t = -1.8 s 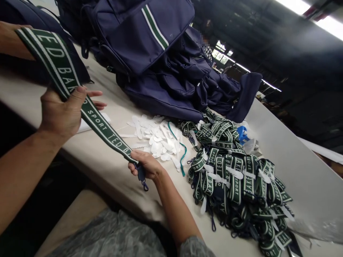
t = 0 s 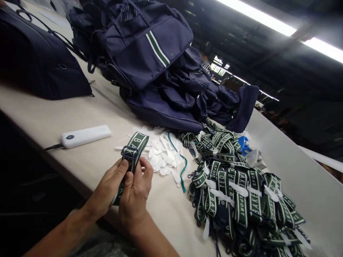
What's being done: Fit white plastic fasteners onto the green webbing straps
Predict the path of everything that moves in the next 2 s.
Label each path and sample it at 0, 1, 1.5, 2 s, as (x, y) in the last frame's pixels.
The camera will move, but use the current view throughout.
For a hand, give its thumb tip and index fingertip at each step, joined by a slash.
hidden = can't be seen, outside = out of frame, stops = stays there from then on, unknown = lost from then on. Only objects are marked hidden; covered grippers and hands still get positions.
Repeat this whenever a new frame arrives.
green lettered webbing strap: (130, 158) hidden hidden (137, 175)

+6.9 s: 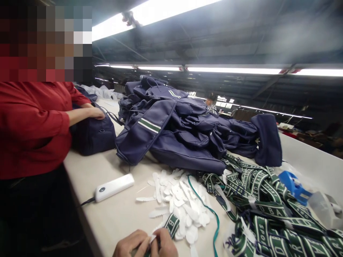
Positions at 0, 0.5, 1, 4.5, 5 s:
white plastic fastener: hidden (152, 240) (159, 238) hidden hidden
green lettered webbing strap: hidden hidden hidden (264, 230) outside

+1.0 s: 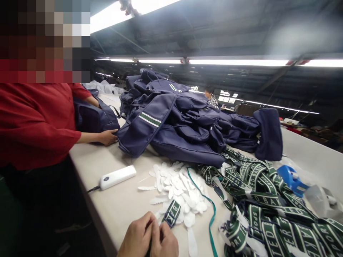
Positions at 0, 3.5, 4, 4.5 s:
green lettered webbing strap: hidden (246, 207) outside (154, 221)
right hand: (157, 223)/(153, 238) (255, 256)/(248, 211) outside (202, 209)/(201, 211)

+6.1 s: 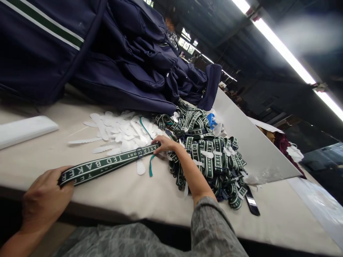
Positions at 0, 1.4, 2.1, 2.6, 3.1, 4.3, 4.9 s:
green lettered webbing strap: (110, 163) (43, 191) (33, 184) (12, 185) (80, 176) (51, 182) (48, 179)
left hand: (68, 175)/(69, 168) outside/(42, 155) (52, 170)/(49, 155) (25, 194)/(62, 192) (68, 205)/(77, 200) (40, 151)/(54, 143) (58, 145)/(62, 143)
right hand: (153, 153)/(151, 145) (58, 216)/(63, 224) (66, 217)/(72, 227) (83, 187)/(58, 184) (89, 145)/(77, 152) (63, 160)/(53, 157) (23, 201)/(44, 168)

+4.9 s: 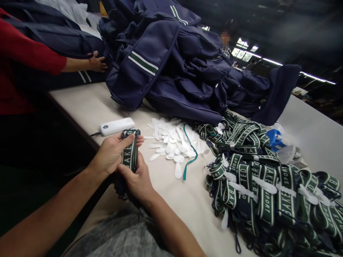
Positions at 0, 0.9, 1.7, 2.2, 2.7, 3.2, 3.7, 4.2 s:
green lettered webbing strap: (128, 157) (145, 151) (147, 161) (148, 167) (143, 165) (144, 169) (110, 153) (115, 146)
left hand: (136, 136)/(138, 136) (141, 161)/(143, 154) unknown
right hand: (117, 166)/(128, 149) (148, 155)/(144, 153) (147, 152)/(143, 152) (149, 153)/(148, 159) (147, 149)/(140, 162) (150, 144)/(148, 156) (154, 127)/(156, 126) (152, 127)/(153, 128)

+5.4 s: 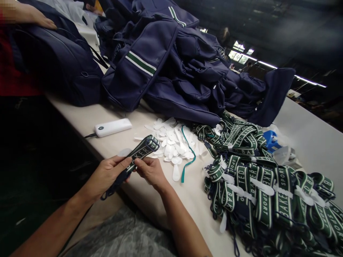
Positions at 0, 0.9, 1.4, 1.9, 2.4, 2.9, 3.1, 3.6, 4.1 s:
green lettered webbing strap: (132, 160) (136, 172) (138, 174) (136, 175) (135, 174) (135, 173) (134, 173) (132, 176) (138, 171)
white plastic fastener: (125, 153) (138, 163) (138, 162) (136, 162) (135, 164) (135, 164) (135, 163) (134, 165) (134, 168)
left hand: (135, 159)/(133, 166) (142, 168)/(140, 170) (139, 165)/(138, 163) (137, 160)/(135, 163) (134, 161)/(134, 165) (132, 165)/(134, 167) (129, 167)/(133, 170) (137, 160)/(133, 166) (137, 164)/(135, 171)
right hand: (137, 160)/(137, 172) (139, 166)/(138, 169) (140, 163)/(139, 167) (139, 163)/(138, 167) (138, 163)/(139, 167) (139, 163)/(138, 169) (140, 163)/(138, 169) (138, 163)/(138, 170) (138, 168)/(136, 177)

